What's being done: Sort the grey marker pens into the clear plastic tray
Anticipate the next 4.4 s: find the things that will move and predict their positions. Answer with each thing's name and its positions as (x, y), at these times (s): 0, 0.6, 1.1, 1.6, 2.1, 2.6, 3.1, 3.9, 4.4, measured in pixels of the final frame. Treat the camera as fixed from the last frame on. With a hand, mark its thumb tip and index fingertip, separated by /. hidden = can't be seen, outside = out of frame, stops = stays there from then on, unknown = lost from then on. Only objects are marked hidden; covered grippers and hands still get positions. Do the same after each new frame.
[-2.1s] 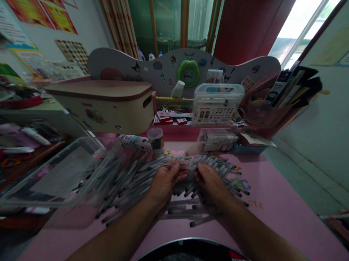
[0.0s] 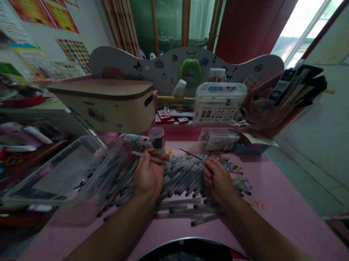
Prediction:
grey translucent pen: (149, 157) (177, 181) (186, 196) (187, 195) (98, 147) hidden hidden hidden hidden
thin black pen refill: (193, 156) (187, 170) (165, 168) (132, 164) (77, 158) hidden hidden hidden hidden
grey translucent pen: hidden hidden hidden hidden hidden hidden hidden (163, 175) (179, 168)
left hand: (150, 151)/(154, 152) (177, 163)/(181, 171) (188, 173)/(192, 170) (186, 172)/(188, 170) (117, 160)/(117, 160) (88, 162)/(87, 158) (134, 210)/(137, 214) (168, 181)/(168, 180) (179, 166)/(178, 163)
right hand: (204, 160)/(206, 166) (198, 175)/(195, 167) (188, 181)/(182, 162) (187, 184)/(181, 163) (197, 174)/(195, 159) (194, 178)/(187, 166) (194, 177)/(187, 166) (194, 177)/(188, 167) (190, 175)/(185, 182)

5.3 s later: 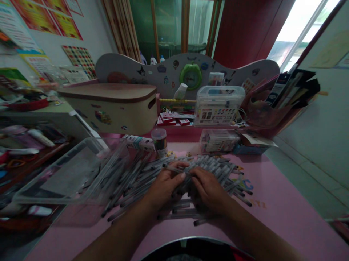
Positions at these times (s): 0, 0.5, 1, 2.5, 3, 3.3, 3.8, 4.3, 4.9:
grey translucent pen: (179, 170) (183, 174) (183, 172) (179, 179) (181, 167) stops
left hand: (186, 174)/(188, 170) (189, 173)/(191, 176) (190, 171)/(192, 176) (185, 169)/(185, 167) (183, 167)/(185, 166) (180, 163)/(182, 165) stops
right hand: (192, 178)/(186, 178) (188, 181)/(177, 169) (187, 179)/(177, 168) (197, 168)/(191, 163) (197, 167)/(200, 178) (196, 169)/(198, 178) (195, 172)/(195, 172) (197, 168)/(195, 172) (195, 168)/(196, 175)

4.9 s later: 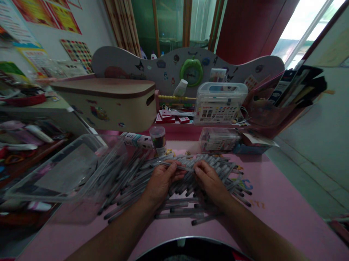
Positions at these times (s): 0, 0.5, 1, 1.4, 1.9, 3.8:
grey translucent pen: (179, 166) (178, 165) (173, 164) (146, 153) (175, 177) hidden
thin black pen refill: hidden hidden hidden (194, 151) (166, 169) hidden
left hand: (178, 162)/(179, 165) (177, 161)/(178, 163) (176, 161)/(179, 164) (152, 148)/(154, 148) (173, 159)/(180, 167) (97, 145)/(100, 137)
right hand: (194, 167)/(195, 174) (194, 169)/(195, 171) (193, 168)/(197, 174) (207, 157)/(207, 165) (198, 173)/(198, 164) (198, 172)/(192, 159)

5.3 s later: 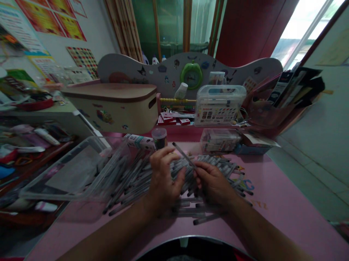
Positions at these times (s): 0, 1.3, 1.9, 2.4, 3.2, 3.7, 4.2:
grey translucent pen: (186, 157) (185, 167) (186, 167) (178, 163) (181, 164) stops
left hand: (184, 168)/(179, 154) (192, 169)/(195, 170) (191, 167)/(194, 168) (178, 155)/(182, 160) (184, 164)/(187, 164) (181, 160)/(184, 163) (180, 160)/(183, 163)
right hand: (194, 169)/(190, 165) (190, 174)/(180, 165) (190, 175)/(181, 175) (193, 170)/(188, 169) (198, 163)/(199, 176) (197, 166)/(196, 170) (198, 166)/(197, 173)

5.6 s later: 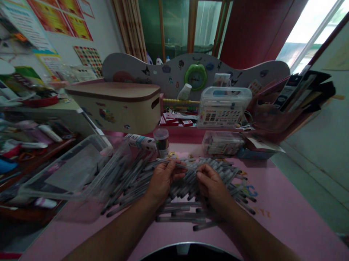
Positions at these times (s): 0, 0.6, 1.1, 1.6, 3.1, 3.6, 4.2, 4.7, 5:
grey translucent pen: (181, 166) (172, 163) (159, 157) (187, 188) hidden hidden hidden hidden hidden
thin black pen refill: hidden hidden (192, 157) (191, 170) hidden hidden hidden hidden hidden
grey translucent pen: hidden hidden hidden hidden hidden hidden (184, 180) (185, 170) (185, 173)
left hand: (177, 160)/(179, 163) (171, 157)/(177, 163) (166, 152)/(167, 151) (187, 169)/(194, 173) (106, 150)/(113, 149) (151, 202)/(155, 207) (182, 176)/(184, 178) (191, 173)/(191, 170) (186, 169)/(186, 170)
right hand: (196, 174)/(200, 176) (192, 173)/(194, 181) (198, 169)/(201, 175) (203, 170)/(199, 168) (189, 202)/(190, 205) (188, 196)/(188, 197) (191, 184)/(189, 190) (193, 180)/(185, 180) (191, 181)/(183, 182)

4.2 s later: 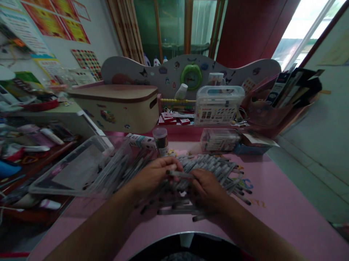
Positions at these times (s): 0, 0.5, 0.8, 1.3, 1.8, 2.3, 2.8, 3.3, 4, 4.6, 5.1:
grey translucent pen: (183, 175) (183, 166) (183, 169) (182, 170) (182, 169) (181, 170) (176, 168) (171, 181) (178, 165) stops
left hand: (180, 171)/(182, 173) (189, 168)/(189, 166) (184, 165)/(184, 166) (182, 166)/(183, 169) (182, 164)/(183, 167) (181, 163)/(181, 167) (174, 157)/(174, 158) (183, 171)/(184, 172) (179, 163)/(177, 163) stops
right hand: (189, 179)/(188, 184) (191, 175)/(183, 175) (189, 175)/(181, 177) (189, 177)/(185, 184) (190, 175)/(187, 181) (190, 176)/(186, 179) (194, 169)/(191, 167) (192, 172)/(189, 177) (194, 170)/(194, 167) (196, 166)/(198, 176) (196, 167)/(195, 166)

